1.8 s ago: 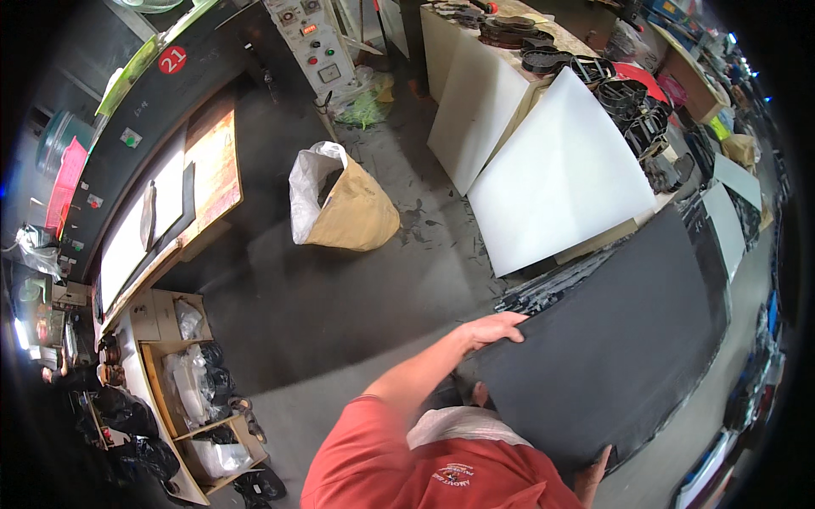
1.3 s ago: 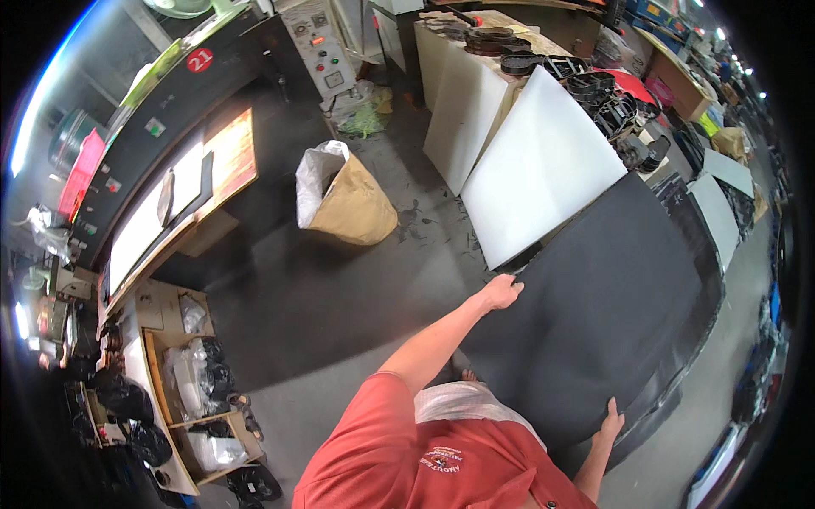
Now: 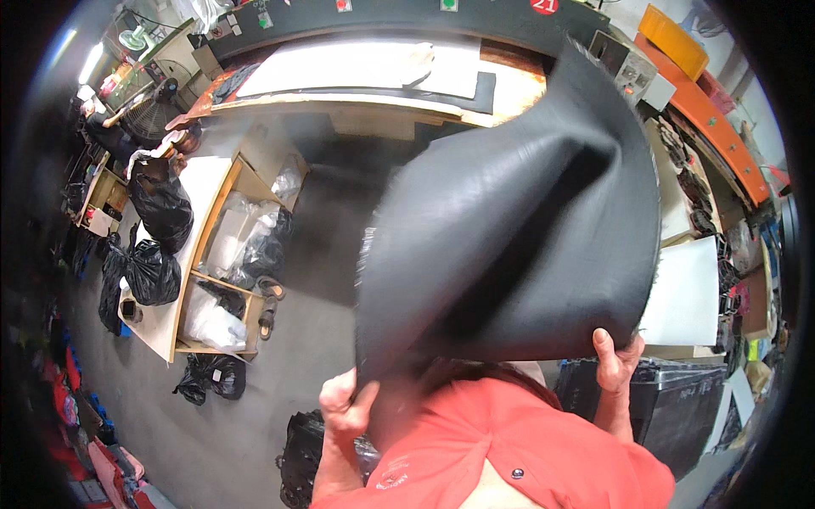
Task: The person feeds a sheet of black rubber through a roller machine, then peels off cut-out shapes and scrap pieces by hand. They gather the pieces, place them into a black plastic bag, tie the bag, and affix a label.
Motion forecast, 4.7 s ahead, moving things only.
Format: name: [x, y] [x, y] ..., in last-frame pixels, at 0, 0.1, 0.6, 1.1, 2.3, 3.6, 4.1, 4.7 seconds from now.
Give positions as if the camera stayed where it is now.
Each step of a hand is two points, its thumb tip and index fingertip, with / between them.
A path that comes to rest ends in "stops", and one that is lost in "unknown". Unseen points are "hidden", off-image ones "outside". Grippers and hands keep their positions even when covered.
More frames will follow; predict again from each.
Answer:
large black rubber sheet: [516, 235] [480, 216] [409, 135] [373, 104] [310, 95] [311, 102] [304, 90] [325, 76]
left hand: [376, 385]/[373, 364] [349, 393]/[342, 359] [330, 219]/[334, 201] [306, 177]/[309, 166] [253, 84]/[254, 82] [200, 135]/[204, 139] [253, 78]/[257, 79] [296, 69]/[291, 63]
right hand: [598, 333]/[601, 316] [582, 318]/[592, 295] [485, 179]/[484, 177] [457, 128]/[456, 127] [386, 57]/[395, 64] [313, 117]/[320, 123] [380, 64]/[402, 67] [381, 64]/[392, 56]

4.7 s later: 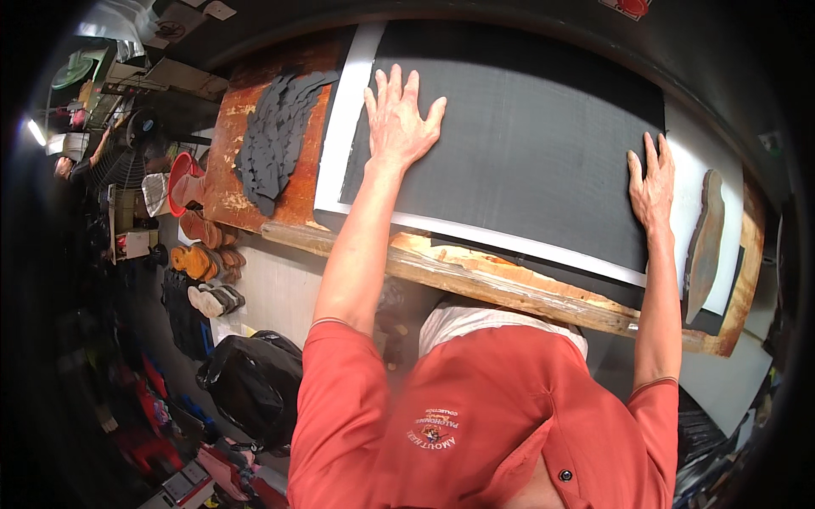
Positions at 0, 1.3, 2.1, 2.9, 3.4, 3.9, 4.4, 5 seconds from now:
sole-shaped metal cutting die: [704, 244] [681, 221] [422, 83] [415, 114] hidden hidden hidden [418, 109]
worn wooden sliding tray with white cutting board: [484, 172] [484, 172] [484, 172] [513, 184] [549, 164] [535, 131] [526, 124] [462, 170]
left hand: [436, 103]/[407, 73] [442, 176]/[422, 134] [385, 157]/[381, 125] [413, 230]/[409, 235] [391, 151]/[386, 157] [414, 97]/[406, 106] [421, 98]/[409, 108] [383, 182]/[388, 170]
right hand: [632, 154]/[648, 134] [671, 269]/[694, 221] [412, 147]/[438, 91] [588, 150]/[592, 148] [783, 213]/[773, 208] [658, 185]/[656, 196] [661, 187]/[660, 195] [429, 162]/[471, 112]

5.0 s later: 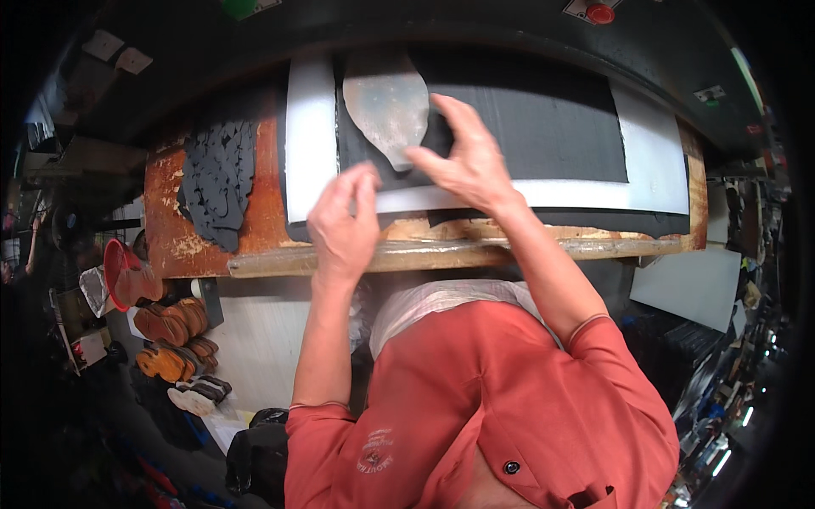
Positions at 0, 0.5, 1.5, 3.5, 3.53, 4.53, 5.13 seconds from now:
large black rubber sheet: [484, 115] [484, 115] [484, 115] [489, 120] [487, 116] hidden [469, 132]
sole-shaped metal cutting die: [386, 102] [407, 92] [476, 89] [451, 113] [450, 109] hidden [448, 115]
worn wooden sliding tray with white cutting board: [439, 159] [439, 159] [439, 159] [511, 172] [509, 167] [477, 140] [453, 169]
left hand: [368, 182]/[369, 169] [371, 174]/[369, 141] [428, 177]/[414, 130] [392, 202]/[390, 204] [391, 199]/[389, 201] [374, 135]/[357, 149] [396, 214]/[385, 228]
right hand: [410, 152]/[437, 95] [421, 143]/[429, 86] [479, 169]/[485, 109] [688, 121]/[675, 121] [702, 128]/[689, 126] [609, 150]/[608, 164] [595, 180]/[592, 184]

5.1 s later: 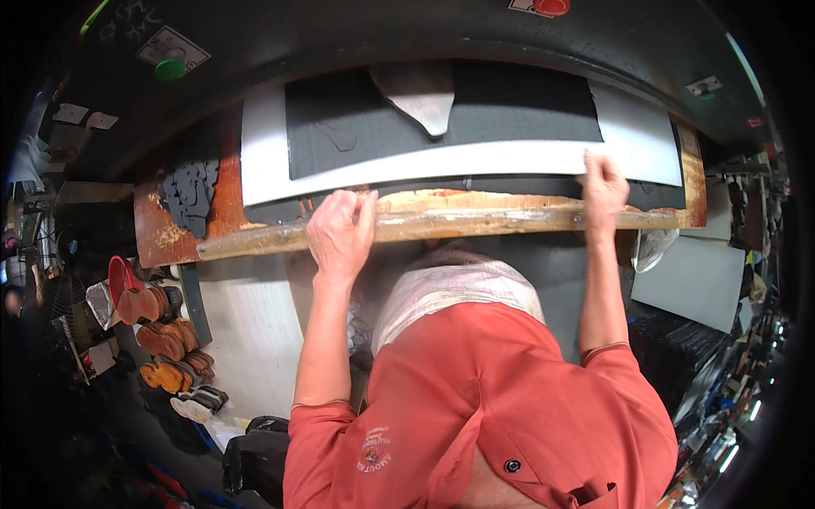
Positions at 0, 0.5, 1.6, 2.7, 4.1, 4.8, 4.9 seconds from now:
large black rubber sheet: [439, 108] [425, 128] [425, 128] [451, 152] [451, 145] [452, 105] [452, 105]
sole-shaped metal cutting die: [415, 92] [408, 107] [480, 98] [467, 139] [482, 130] [497, 76] [526, 74]
worn wooden sliding tray with white cutting board: [433, 153] [416, 172] [416, 172] [493, 193] [490, 188] [474, 126] [474, 126]
left hand: [370, 195]/[359, 209] [391, 169]/[379, 137] [408, 195]/[403, 150] [399, 242]/[392, 253] [482, 243]/[471, 250] [473, 140]/[467, 95] [475, 142]/[471, 102]
right hand: [581, 152]/[578, 158] [413, 171]/[424, 107] [478, 160]/[482, 108] [697, 119]/[680, 120] [609, 194]/[604, 211] [503, 128]/[512, 77] [545, 105]/[537, 69]

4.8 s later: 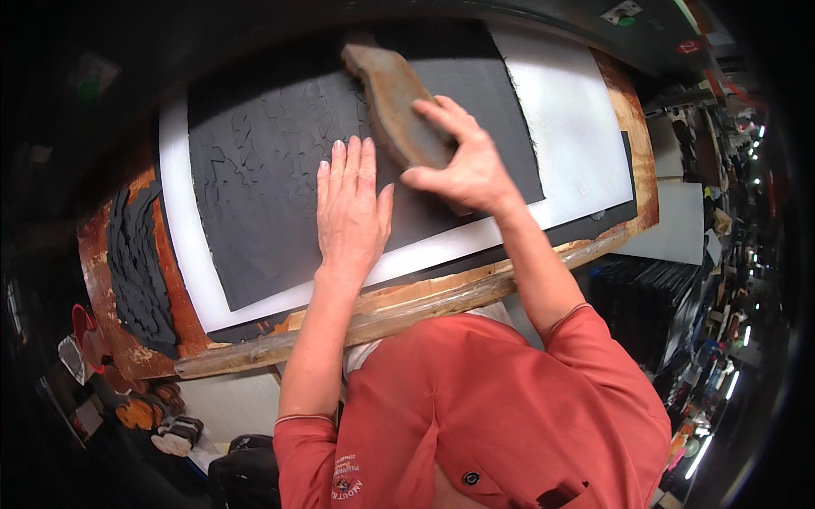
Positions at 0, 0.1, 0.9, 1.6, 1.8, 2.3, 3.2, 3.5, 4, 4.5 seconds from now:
large black rubber sheet: [357, 153] [357, 153] [357, 153] [350, 167] [359, 168] [353, 168] [342, 168] [343, 182] [351, 159] [351, 159]
sole-shaped metal cutting die: [401, 112] [436, 107] [463, 102] [457, 110] [450, 134] hidden hidden [462, 158] [466, 98] [509, 99]
worn wooden sliding tray with white cutting board: [376, 178] [376, 178] [376, 178] [419, 191] [431, 199] [442, 206] [420, 207] [381, 240] [326, 215] [326, 215]
left hand: [384, 189]/[369, 143] [386, 192]/[375, 150] [373, 198]/[365, 160] [398, 289]/[400, 293] [381, 274]/[381, 282] [369, 241]/[358, 254] [376, 236]/[364, 253] [395, 291]/[384, 305] [431, 293]/[420, 292] [405, 244]/[396, 212]
right hand: [412, 177]/[421, 107] [457, 148]/[450, 92] [463, 165]/[471, 117] [459, 124]/[478, 101] [544, 99]/[543, 98] [603, 170]/[594, 182] [561, 180]/[562, 191] [572, 210]/[565, 221] [460, 163]/[490, 103] [531, 131]/[515, 86]

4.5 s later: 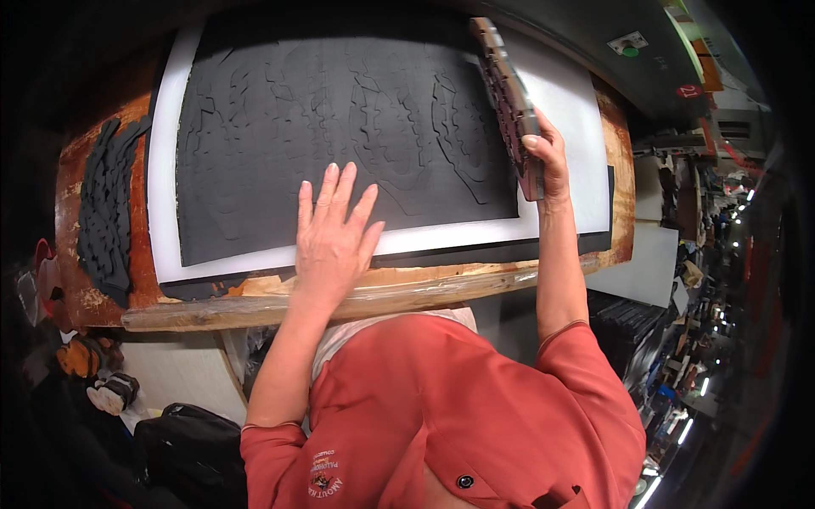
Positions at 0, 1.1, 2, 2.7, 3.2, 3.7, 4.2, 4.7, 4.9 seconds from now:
sole-shaped metal cutting die: [509, 108] [554, 153] stops
jagged black rubber cut-out piece: hidden [220, 130] [224, 143] [252, 119] [237, 136] [230, 133] [229, 138] [230, 145] [231, 147]
left hand: [375, 225]/[374, 189] [198, 220]/[208, 191] [196, 215]/[205, 193] [186, 199]/[164, 184] [224, 164]/[246, 170] [240, 170]/[253, 170] [237, 174]/[249, 173] [244, 177]/[238, 182] [243, 183]/[236, 185]
right hand: [525, 140]/[517, 99] [236, 207]/[235, 180] [248, 195]/[242, 184] [294, 113]/[282, 125] [260, 154]/[258, 154] [267, 134]/[257, 119] [254, 171]/[242, 145] [266, 165]/[248, 154] [264, 168]/[245, 156]

